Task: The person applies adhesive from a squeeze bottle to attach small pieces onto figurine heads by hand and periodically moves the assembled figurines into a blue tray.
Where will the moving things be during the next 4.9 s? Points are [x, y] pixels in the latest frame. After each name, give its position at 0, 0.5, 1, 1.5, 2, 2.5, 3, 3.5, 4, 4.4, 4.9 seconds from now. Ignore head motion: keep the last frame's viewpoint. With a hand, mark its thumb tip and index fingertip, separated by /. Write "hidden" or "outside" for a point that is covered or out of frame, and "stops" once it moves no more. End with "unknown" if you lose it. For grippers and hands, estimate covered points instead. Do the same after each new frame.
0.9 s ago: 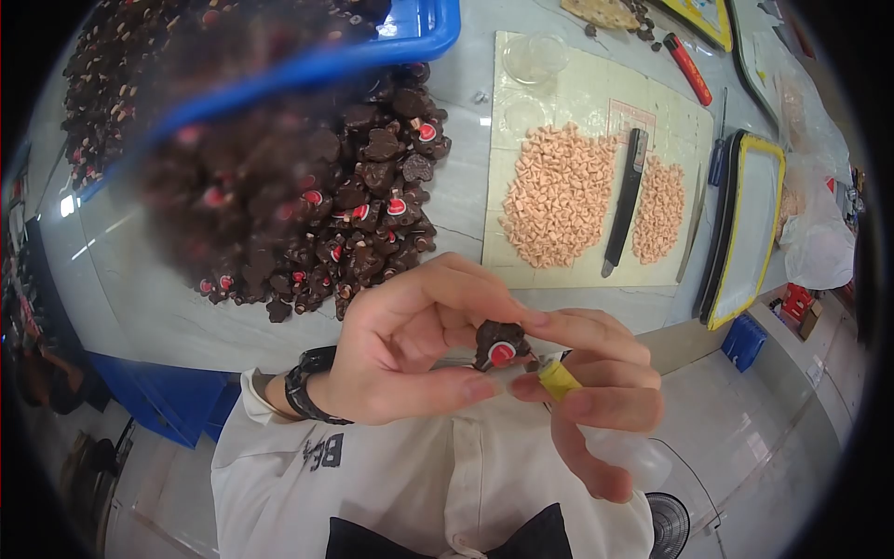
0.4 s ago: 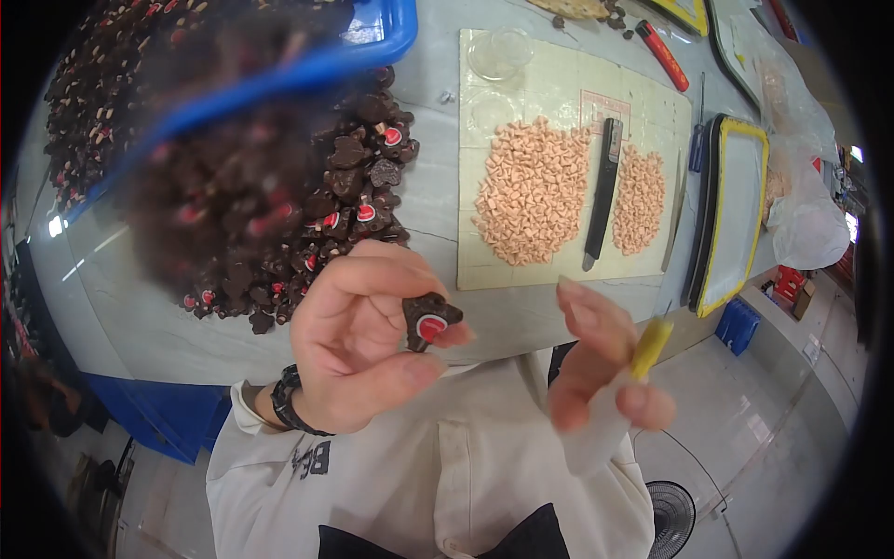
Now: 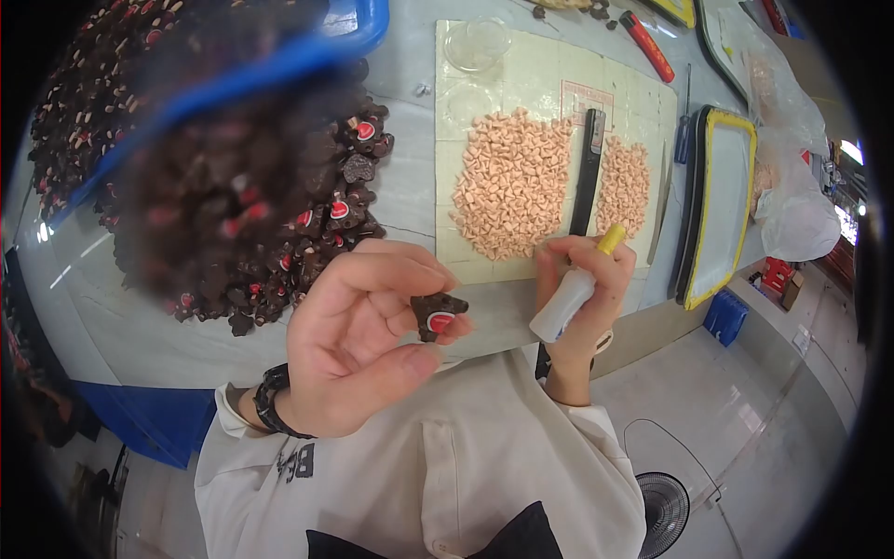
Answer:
glue squeeze bottle with yellow nozzle: [571, 292] [619, 354] [603, 392] [599, 377] [628, 287] [610, 406] [599, 381] [586, 378] [651, 411] [659, 436] [647, 403]
brown figurine head with red mouth: [439, 316] [473, 339] [489, 362] [487, 369] [433, 335] [472, 331] [470, 341] [472, 347] [440, 438] hidden hidden
small peach plastic piece: hidden hidden [517, 375] [476, 349] [428, 318] [485, 317] [494, 339] [497, 347] hidden hidden hidden
small peach plastic piece: hidden hidden hidden hidden hidden [533, 379] [500, 363] [489, 364] hidden hidden hidden
left hand: [426, 363]/[425, 281] [447, 373]/[462, 296] [465, 394]/[490, 337] [475, 396]/[497, 392] [439, 383]/[416, 271] [447, 378]/[479, 302] [438, 375]/[477, 297] [448, 378]/[481, 305] [436, 468]/[465, 424] unknown
right hand: [546, 252]/[575, 249] [569, 300]/[624, 319] [494, 370]/[597, 373] [496, 400]/[589, 358] [607, 245]/[641, 252] [525, 357]/[615, 378] [486, 370]/[569, 367] [470, 372]/[568, 353] [623, 443]/[665, 383] [645, 458]/[661, 389] [640, 428]/[660, 353]

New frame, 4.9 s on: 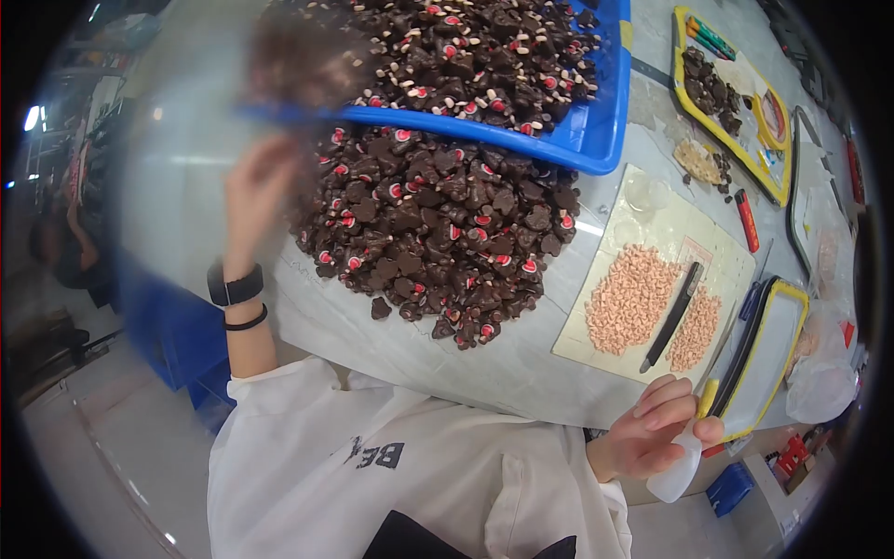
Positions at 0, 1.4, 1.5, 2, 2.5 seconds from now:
glue squeeze bottle with yellow nozzle: [684, 450] [648, 446] [646, 445] [641, 435] [644, 435]
left hand: [284, 162]/[282, 145] [560, 399]/[592, 343] [561, 400]/[600, 342] [563, 400]/[601, 350] [560, 400]/[596, 345]
right hand: [678, 463]/[699, 421] [634, 517]/[652, 420] [636, 520]/[652, 421] [631, 504]/[629, 408] [640, 495]/[634, 410]

